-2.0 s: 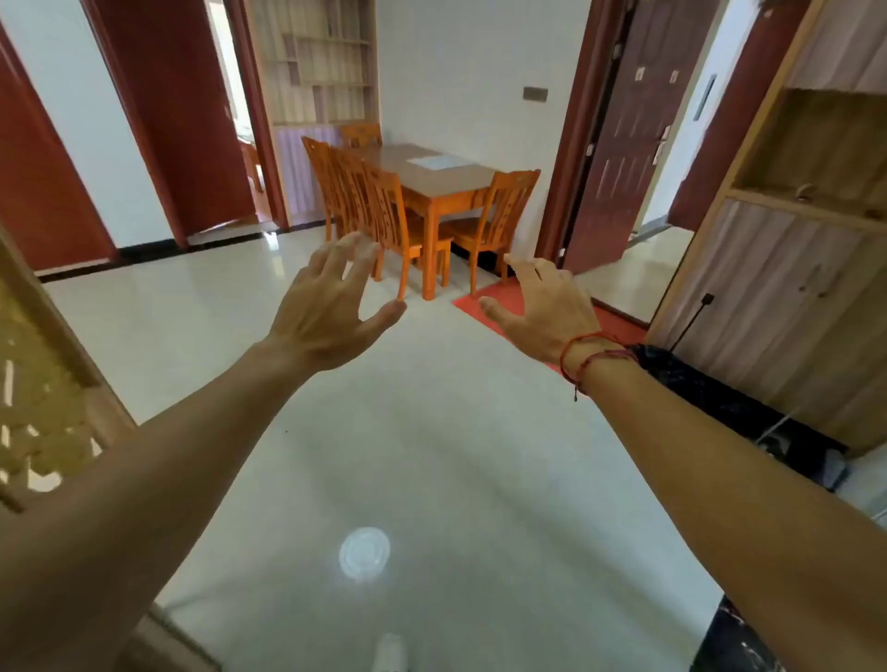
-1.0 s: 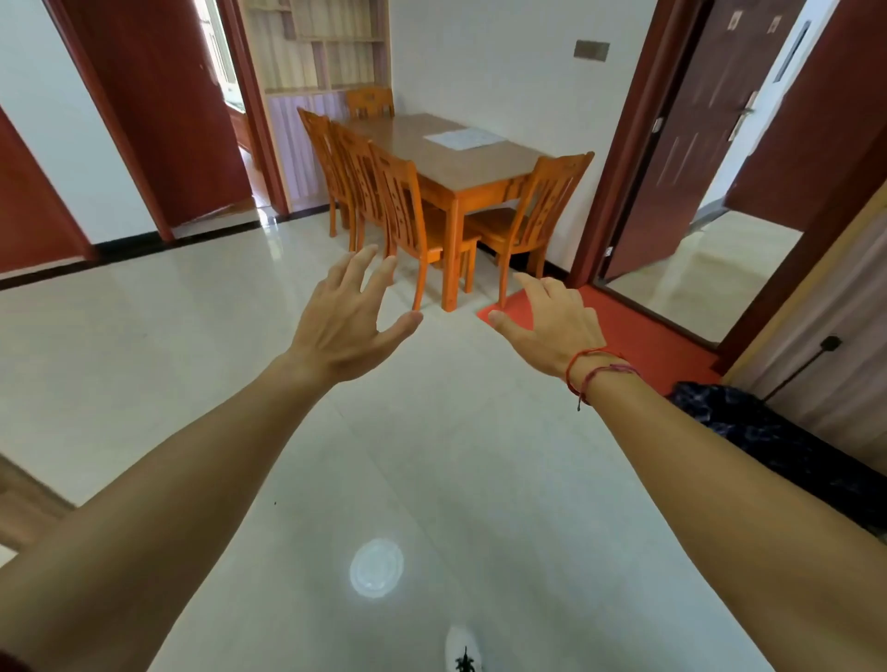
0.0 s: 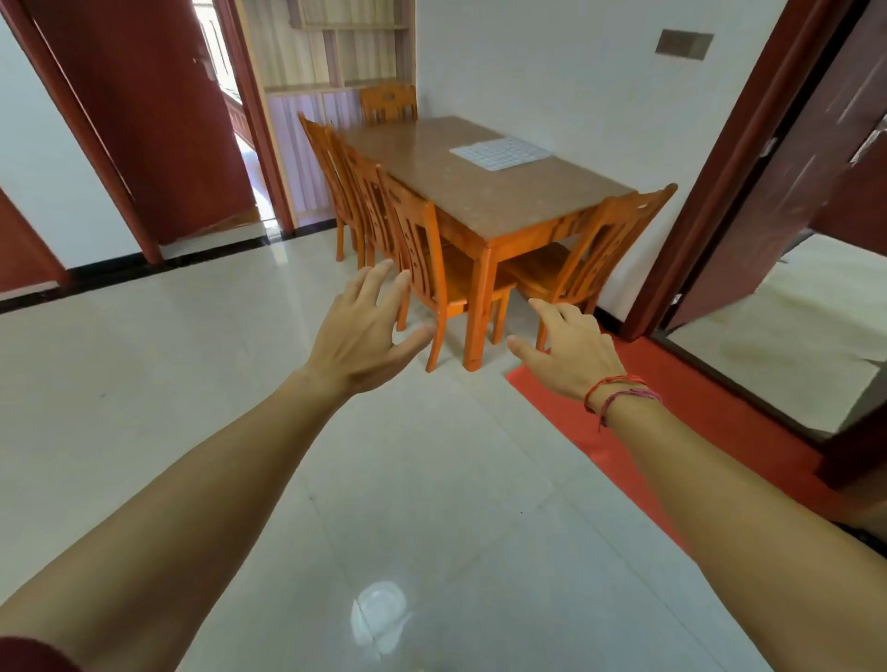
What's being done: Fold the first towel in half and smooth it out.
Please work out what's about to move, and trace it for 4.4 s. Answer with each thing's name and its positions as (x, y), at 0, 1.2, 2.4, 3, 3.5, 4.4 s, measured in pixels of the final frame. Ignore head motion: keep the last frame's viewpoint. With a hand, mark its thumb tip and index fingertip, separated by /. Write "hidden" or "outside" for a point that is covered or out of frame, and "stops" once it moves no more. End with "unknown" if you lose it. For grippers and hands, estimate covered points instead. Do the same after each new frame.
left hand: (432, 321)/(404, 275) (438, 143)/(423, 124) (447, 114)/(441, 108) (455, 117)/(449, 112) (462, 126)/(458, 124) (480, 163)/(477, 158)
right hand: (511, 332)/(530, 300) (474, 163)/(486, 154) (474, 133)/(484, 128) (478, 130)/(487, 125) (479, 140)/(488, 137) (485, 164)/(494, 158)

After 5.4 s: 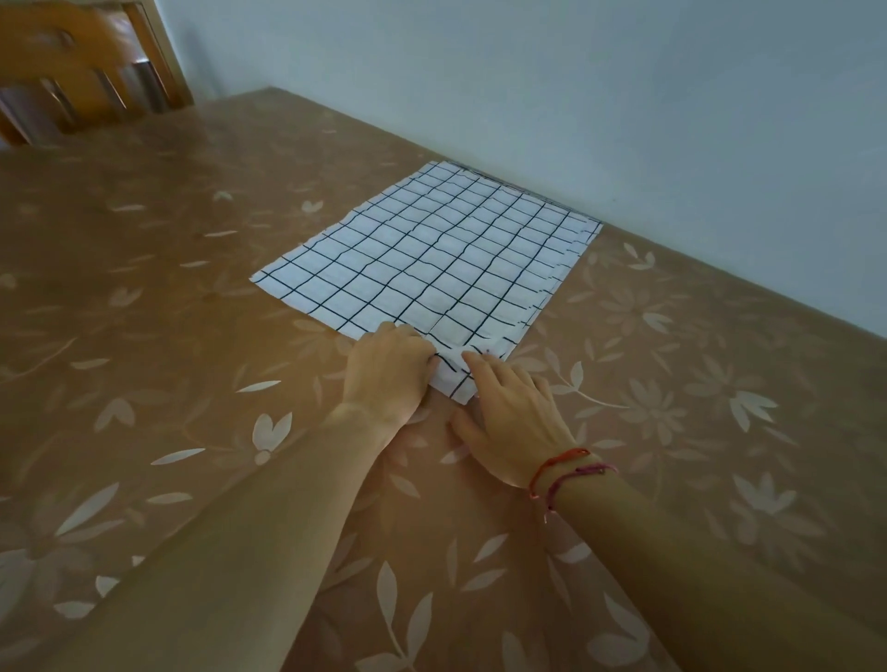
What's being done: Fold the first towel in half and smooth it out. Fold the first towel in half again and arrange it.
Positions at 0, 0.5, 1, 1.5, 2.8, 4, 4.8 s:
white checkered towel: (441, 266) (437, 282) (520, 376) outside outside outside outside
left hand: (421, 373)/(421, 374) (468, 389)/(454, 396) (293, 486)/(299, 481) outside outside outside outside
right hand: (458, 406)/(464, 349) (493, 410)/(493, 366) (627, 623)/(622, 567) outside outside outside outside

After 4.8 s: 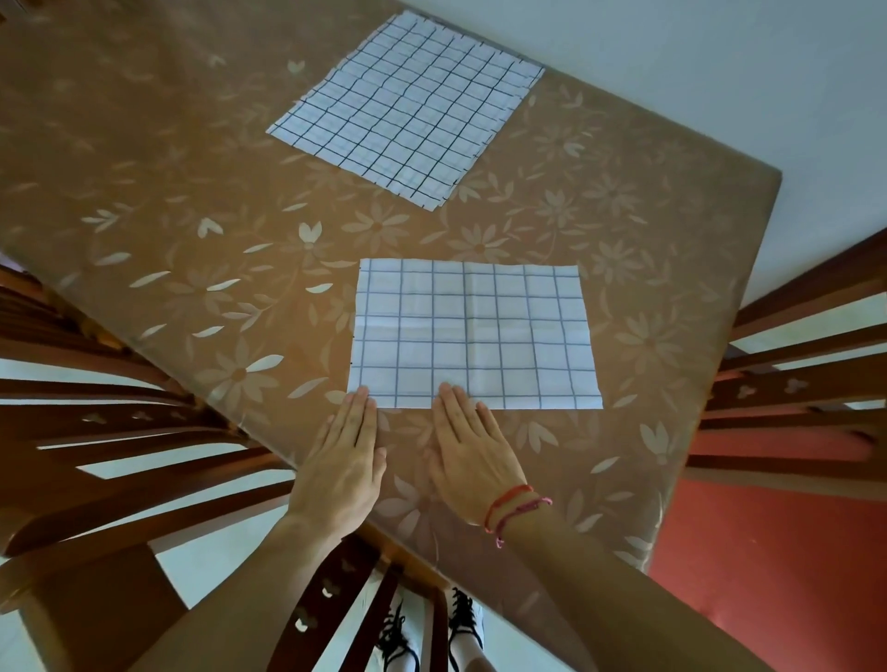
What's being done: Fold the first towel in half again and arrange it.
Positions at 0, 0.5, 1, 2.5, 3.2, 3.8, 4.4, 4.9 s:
white checkered towel: (473, 333) (473, 333) (473, 333) (480, 329) (504, 351) (495, 399) (491, 394) (490, 370)
left hand: (379, 445)/(365, 401) (380, 445)/(363, 401) (439, 421)/(434, 381) (446, 420)/(445, 376) (407, 432)/(439, 369) (388, 477)/(433, 420) (375, 454)/(408, 429) (400, 396)/(400, 383)
right hand: (434, 440)/(444, 397) (556, 445)/(585, 400) (579, 383)/(587, 369) (573, 325)/(579, 340) (519, 428)/(521, 426) (608, 473)/(614, 459) (578, 435)/(556, 428) (578, 462)/(596, 449)

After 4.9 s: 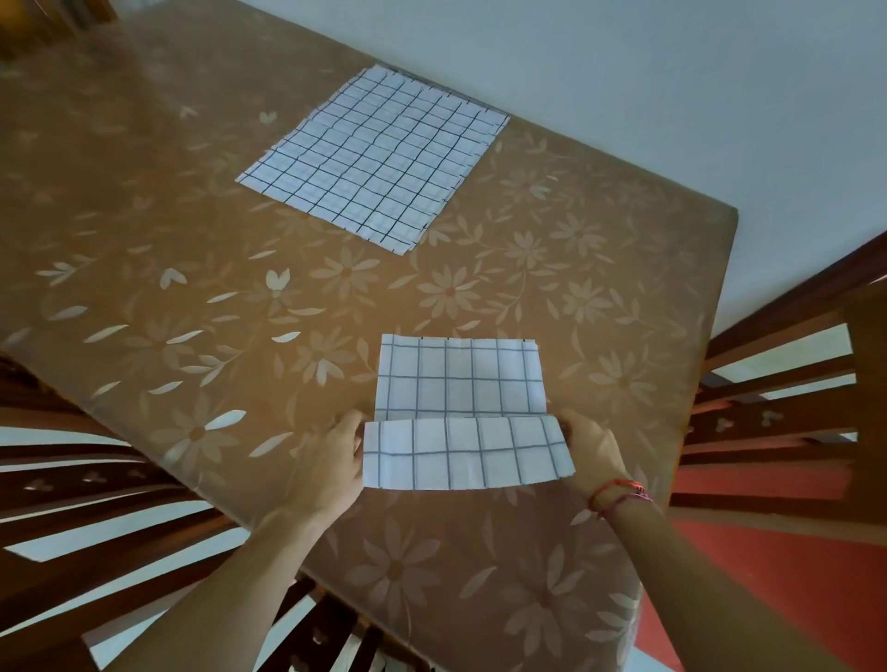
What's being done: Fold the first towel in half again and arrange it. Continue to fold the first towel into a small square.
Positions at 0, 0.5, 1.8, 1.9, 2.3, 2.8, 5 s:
white checkered towel: (464, 418) (462, 405) (462, 396) stops
left hand: (370, 450)/(370, 437) (389, 402)/(371, 428) (394, 431)/(382, 412) (402, 435)/(393, 416) (457, 487)/(448, 443) (423, 499)/(406, 452) (400, 504)/(399, 454)
right hand: (560, 512)/(579, 495) (537, 402)/(553, 439) (521, 393)/(535, 382) (522, 391)/(536, 378) (510, 412)/(517, 377) (467, 463)/(468, 427) (508, 363)/(528, 377)

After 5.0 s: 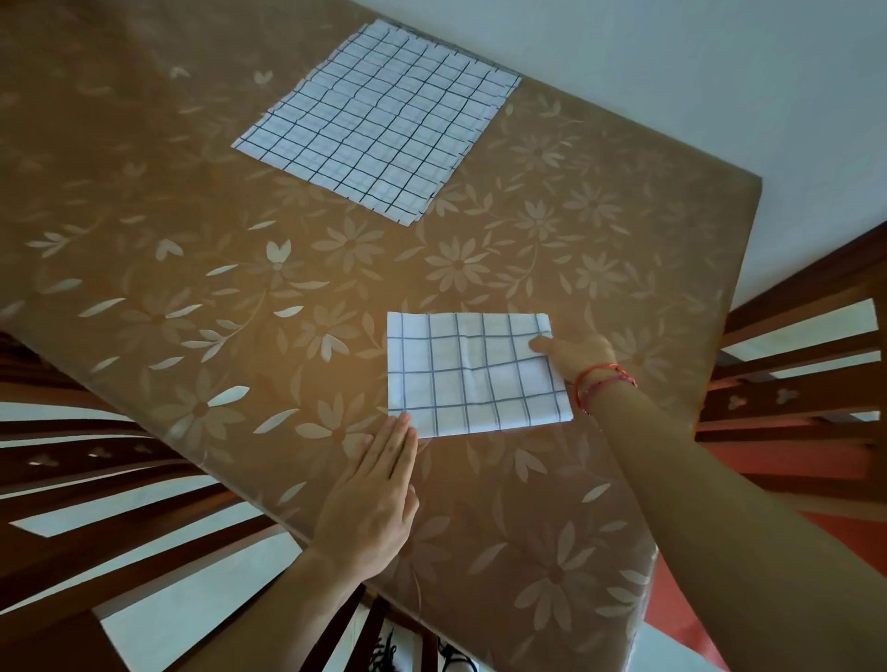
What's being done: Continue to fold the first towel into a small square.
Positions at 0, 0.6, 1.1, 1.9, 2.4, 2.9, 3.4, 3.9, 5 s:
white checkered towel: (475, 373) (489, 376) (486, 396) (467, 434) (457, 434) (456, 402) (450, 396) stops
left hand: (409, 479)/(407, 429) (399, 487)/(398, 421) (440, 481)/(442, 418) (409, 492)/(418, 436) (388, 469)/(400, 458) (397, 437)/(388, 430) (386, 428)/(371, 383) (393, 414)/(388, 375) (394, 418)/(386, 374)
right hand: (520, 338)/(540, 352) (547, 365)/(563, 367) (534, 430)/(541, 431) (552, 485)/(550, 483) (532, 471)/(522, 460) (505, 410)/(515, 414) (499, 390)/(511, 380) (412, 404)/(413, 359) (482, 408)/(503, 351)

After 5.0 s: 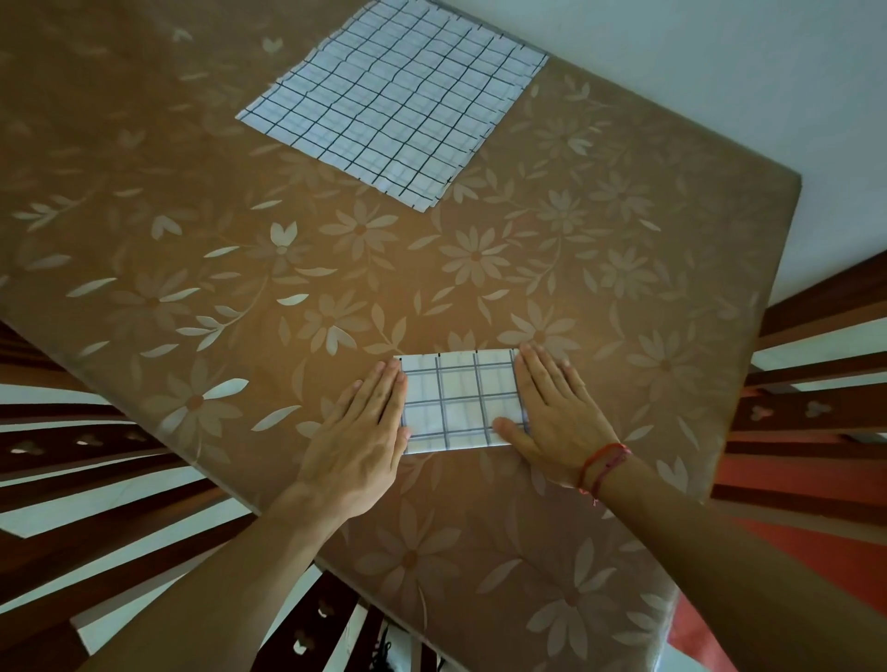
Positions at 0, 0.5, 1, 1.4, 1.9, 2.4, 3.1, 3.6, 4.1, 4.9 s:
white checkered towel: (463, 400) (463, 400) (467, 399) (474, 397) (482, 426) (469, 453) (453, 444) (450, 420) (450, 413) (475, 397)
left hand: (402, 420)/(394, 372) (403, 420)/(396, 375) (403, 420)/(396, 370) (412, 418)/(399, 365) (430, 483)/(448, 432) (419, 498)/(435, 466) (415, 501)/(420, 472) (408, 450)/(402, 415) (402, 434)/(400, 389) (407, 432)/(400, 391)
right hand: (498, 414)/(521, 352) (487, 386)/(493, 336) (497, 371)/(501, 359) (528, 381)/(525, 375) (507, 468)/(518, 454) (534, 504)/(520, 467) (511, 482)/(503, 475) (491, 419)/(501, 425) (486, 398)/(497, 401) (421, 421)/(414, 377)

